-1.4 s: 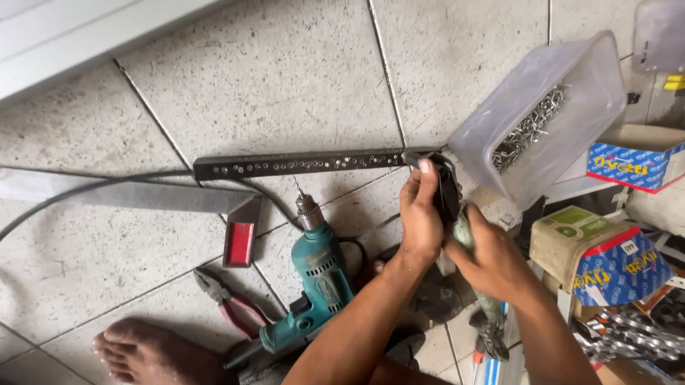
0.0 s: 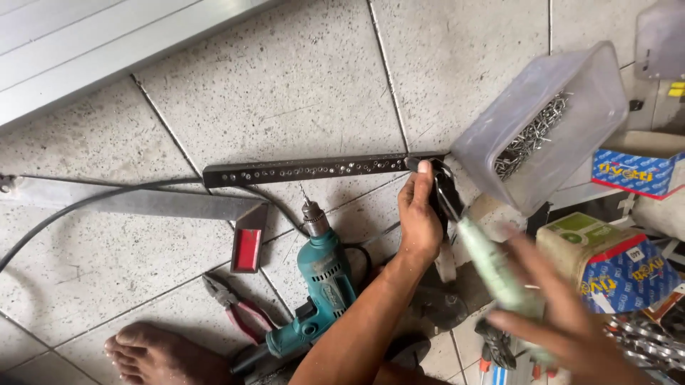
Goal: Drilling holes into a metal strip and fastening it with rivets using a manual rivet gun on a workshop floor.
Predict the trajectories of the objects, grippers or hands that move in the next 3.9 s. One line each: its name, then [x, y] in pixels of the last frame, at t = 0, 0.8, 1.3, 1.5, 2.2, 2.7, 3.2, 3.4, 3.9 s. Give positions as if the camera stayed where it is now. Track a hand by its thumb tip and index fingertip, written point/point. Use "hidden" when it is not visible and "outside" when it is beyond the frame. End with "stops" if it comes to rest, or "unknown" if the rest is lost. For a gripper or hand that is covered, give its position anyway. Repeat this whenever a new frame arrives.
manual rivet gun with pale green handle: [466, 230] [459, 224] [441, 223] [467, 221] [440, 230] [441, 224] [559, 276] [578, 277] [477, 278]
left hand: [422, 169]/[435, 188] [414, 168]/[435, 184] [413, 171]/[433, 184] [417, 167]/[435, 180] [371, 168]/[372, 162] [364, 169]/[369, 170] [363, 148]/[348, 115] [289, 100]/[285, 74] [251, 171]/[248, 164]
right hand: [496, 313]/[501, 237] [493, 284]/[503, 227] [427, 262]/[444, 245] [525, 290]/[519, 237] [413, 262]/[430, 266] [414, 248]/[429, 258] [602, 331]/[613, 279] [591, 330]/[608, 294] [460, 298]/[487, 291]

